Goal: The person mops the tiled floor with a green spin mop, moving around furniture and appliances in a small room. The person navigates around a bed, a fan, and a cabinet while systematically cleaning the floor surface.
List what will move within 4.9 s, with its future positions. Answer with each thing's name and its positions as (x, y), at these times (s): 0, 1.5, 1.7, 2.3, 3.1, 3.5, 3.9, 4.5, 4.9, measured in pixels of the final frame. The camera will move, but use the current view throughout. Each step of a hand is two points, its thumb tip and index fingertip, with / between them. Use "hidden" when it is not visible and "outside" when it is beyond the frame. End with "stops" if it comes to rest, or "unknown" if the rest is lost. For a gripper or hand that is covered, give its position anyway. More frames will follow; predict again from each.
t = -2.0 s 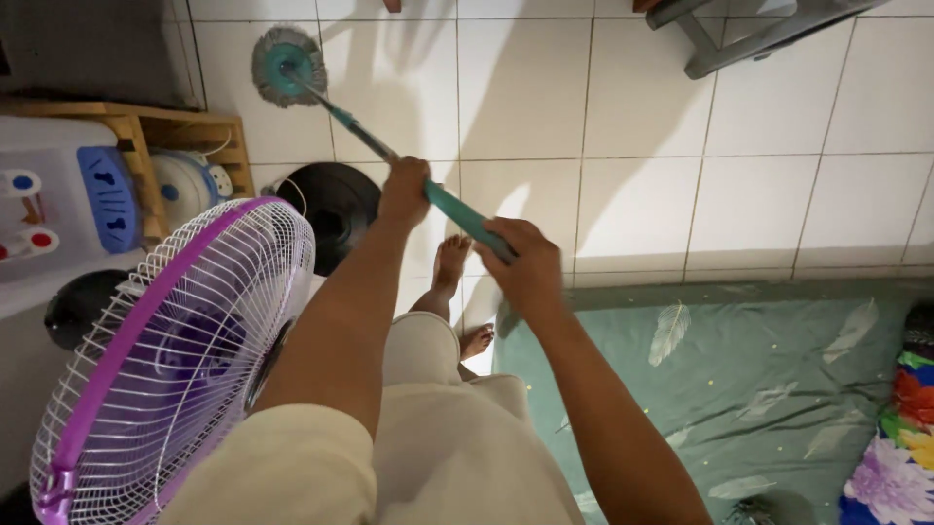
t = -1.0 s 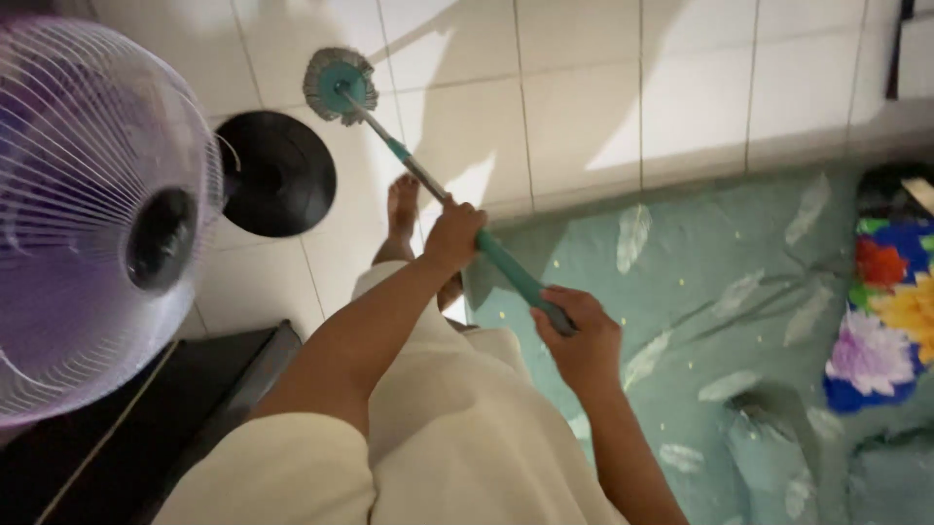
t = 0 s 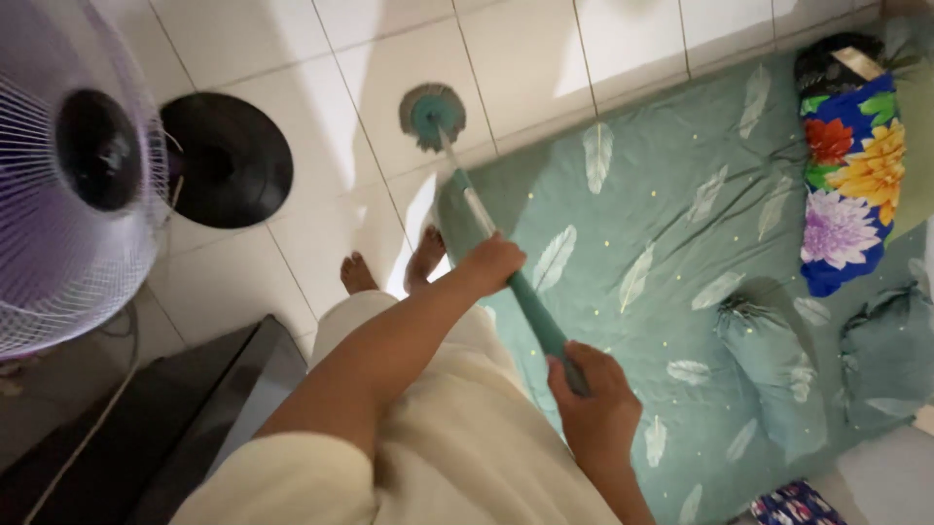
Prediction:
green spin mop: (480, 211) (473, 216) (441, 226) (431, 228) (385, 302) (387, 273) (422, 246) (413, 349) (462, 300)
left hand: (507, 269)/(511, 270) (485, 287)/(490, 277) (458, 288)/(463, 289) (461, 275)/(468, 287) (439, 354)/(439, 353) (447, 316)/(452, 322) (472, 289)/(474, 286) (461, 375)/(468, 378) (509, 321)/(510, 321)
right hand: (558, 360)/(571, 344) (508, 372)/(518, 354) (492, 388)/(500, 370) (515, 381)/(522, 365) (478, 476)/(475, 457) (500, 453)/(503, 436) (480, 403)/(488, 389) (527, 495)/(527, 475) (571, 448)/(576, 437)

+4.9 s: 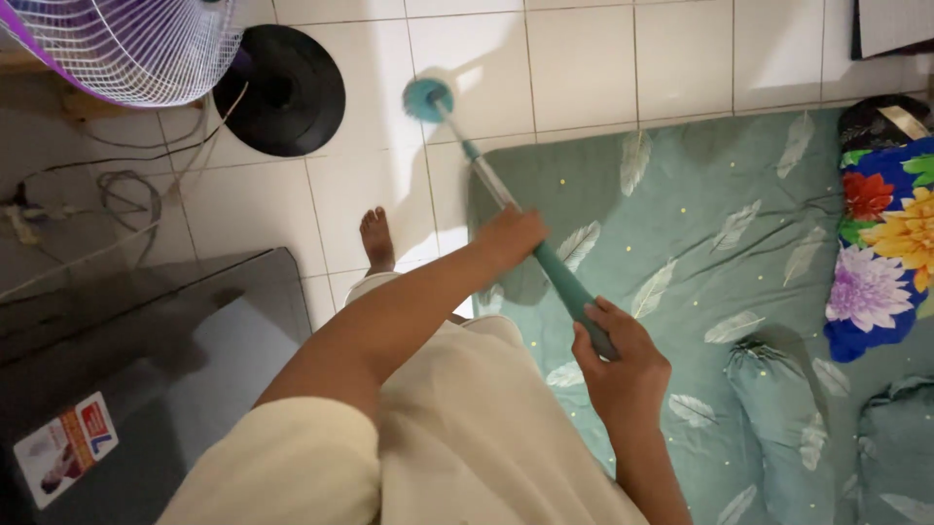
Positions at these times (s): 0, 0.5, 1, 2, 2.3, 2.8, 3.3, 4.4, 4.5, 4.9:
green spin mop: (493, 184) (519, 187) (462, 225) (444, 275) (407, 286) (304, 338) (291, 296) (216, 196) (231, 201) (180, 173)
left hand: (531, 243)/(531, 244) (539, 248)/(543, 234) (495, 271)/(497, 270) (534, 277)/(553, 272) (508, 284)/(529, 280) (416, 317)/(429, 291) (393, 297)/(385, 278) (328, 225)/(310, 205) (338, 234)/(323, 210) (282, 197)/(269, 182)
right hand: (582, 325)/(590, 311) (572, 305)/(581, 295) (546, 336)/(551, 326) (665, 394)/(674, 370) (626, 418)/(633, 395) (433, 465)/(422, 446) (399, 378)/(394, 345) (343, 236)/(330, 210) (352, 248)/(341, 221) (282, 210)/(270, 181)

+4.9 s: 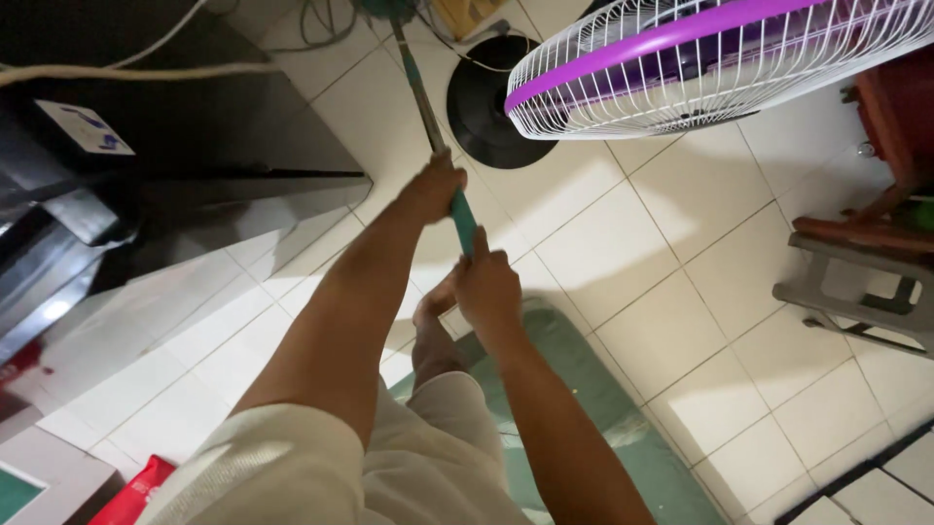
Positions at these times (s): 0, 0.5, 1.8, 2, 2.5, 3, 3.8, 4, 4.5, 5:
green spin mop: (432, 128) (437, 158) (433, 232) (412, 198) (385, 198) (387, 180) (410, 146) (410, 141) (414, 130) (416, 117)
left hand: (451, 210)/(459, 193) (463, 236)/(469, 224) (467, 310)/(474, 301) (458, 278)/(461, 267) (433, 282)/(437, 259) (430, 263)/(437, 245) (446, 225)/(453, 210) (450, 230)/(456, 211) (452, 221)/(461, 204) (442, 199)/(452, 185)
right hand: (464, 262)/(481, 231) (481, 300)/(492, 270) (499, 397)/(503, 349) (480, 360)/(483, 316) (459, 339)/(461, 300) (452, 315)/(462, 285) (470, 280)/(485, 255) (466, 274)/(481, 252) (467, 268)/(485, 248) (451, 247)/(471, 228)

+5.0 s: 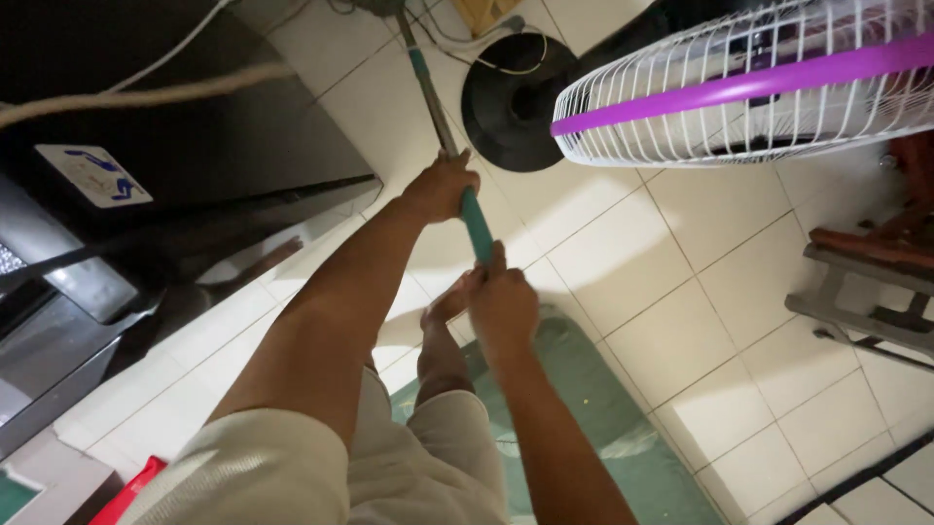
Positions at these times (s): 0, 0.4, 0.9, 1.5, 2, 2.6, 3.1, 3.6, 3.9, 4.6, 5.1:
green spin mop: (441, 124) (424, 129) (413, 148) (456, 99) (425, 176) (447, 254) (490, 369) (434, 435) (459, 461) (606, 453) (536, 477)
left hand: (462, 209)/(474, 195) (454, 213)/(463, 198) (456, 234)/(466, 215) (487, 179)/(493, 174) (466, 247)/(468, 247) (496, 344)/(501, 323) (502, 466)/(512, 443) outside/(429, 521) outside (546, 472)/(562, 468) outside/(497, 519)
right hand: (478, 269)/(499, 247) (478, 278)/(494, 248) (488, 298)/(500, 270) (502, 248)/(521, 227) (494, 330)/(501, 298) (523, 424)/(533, 394) outside outside outside outside outside

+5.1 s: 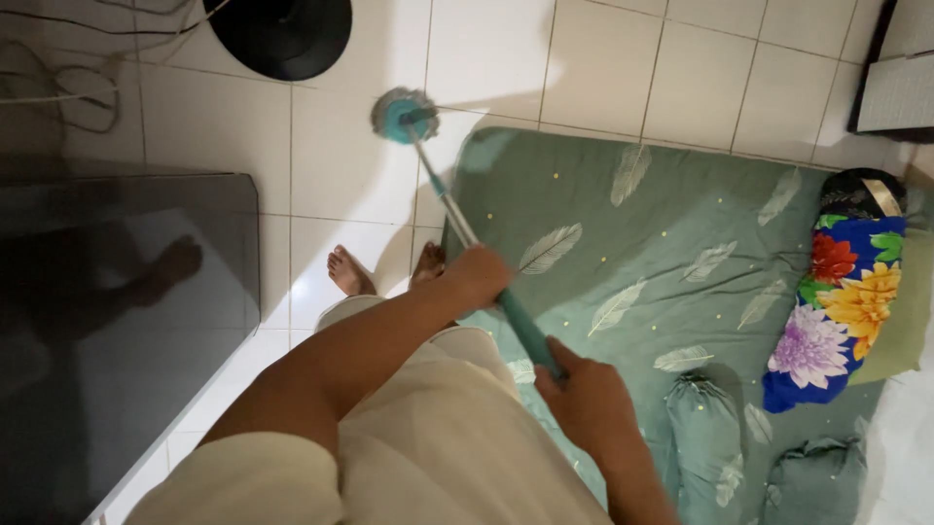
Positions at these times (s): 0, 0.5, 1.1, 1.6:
green spin mop: (460, 222) (436, 229) (416, 338) (324, 359)
left hand: (497, 296)/(491, 291) (483, 288)/(487, 281) (480, 390)/(476, 376) (384, 383)/(395, 339)
right hand: (537, 371)/(548, 347) (540, 368)/(542, 333) (517, 497)/(523, 454) (391, 511)/(396, 481)

